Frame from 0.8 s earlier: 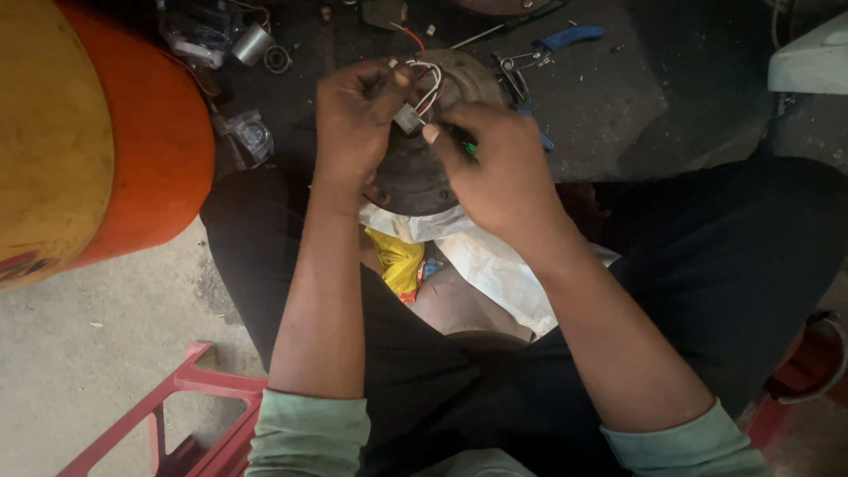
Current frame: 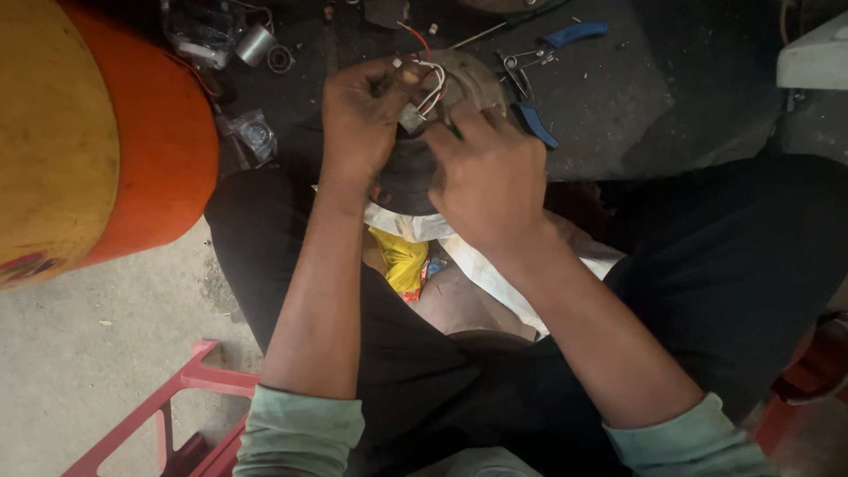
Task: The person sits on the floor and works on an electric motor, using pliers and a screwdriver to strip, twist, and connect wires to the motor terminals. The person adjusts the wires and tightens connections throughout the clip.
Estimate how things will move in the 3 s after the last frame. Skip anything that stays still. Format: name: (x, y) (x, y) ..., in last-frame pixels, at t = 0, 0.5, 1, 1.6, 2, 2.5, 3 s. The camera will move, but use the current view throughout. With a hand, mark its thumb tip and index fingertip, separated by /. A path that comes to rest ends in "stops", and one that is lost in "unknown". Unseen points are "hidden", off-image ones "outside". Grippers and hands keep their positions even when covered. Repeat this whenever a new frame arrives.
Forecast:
left hand: (417, 68)/(422, 71) (396, 53)/(407, 74) (400, 56)/(410, 71) (420, 73)/(423, 71) (415, 69)/(422, 68) (420, 72)/(425, 75) (431, 76)/(424, 87)
right hand: (445, 168)/(432, 135) (442, 143)/(446, 114) (435, 133)/(435, 123) (435, 138)/(438, 138) (436, 147)/(432, 130) (454, 156)/(440, 133) (442, 142)/(438, 145)

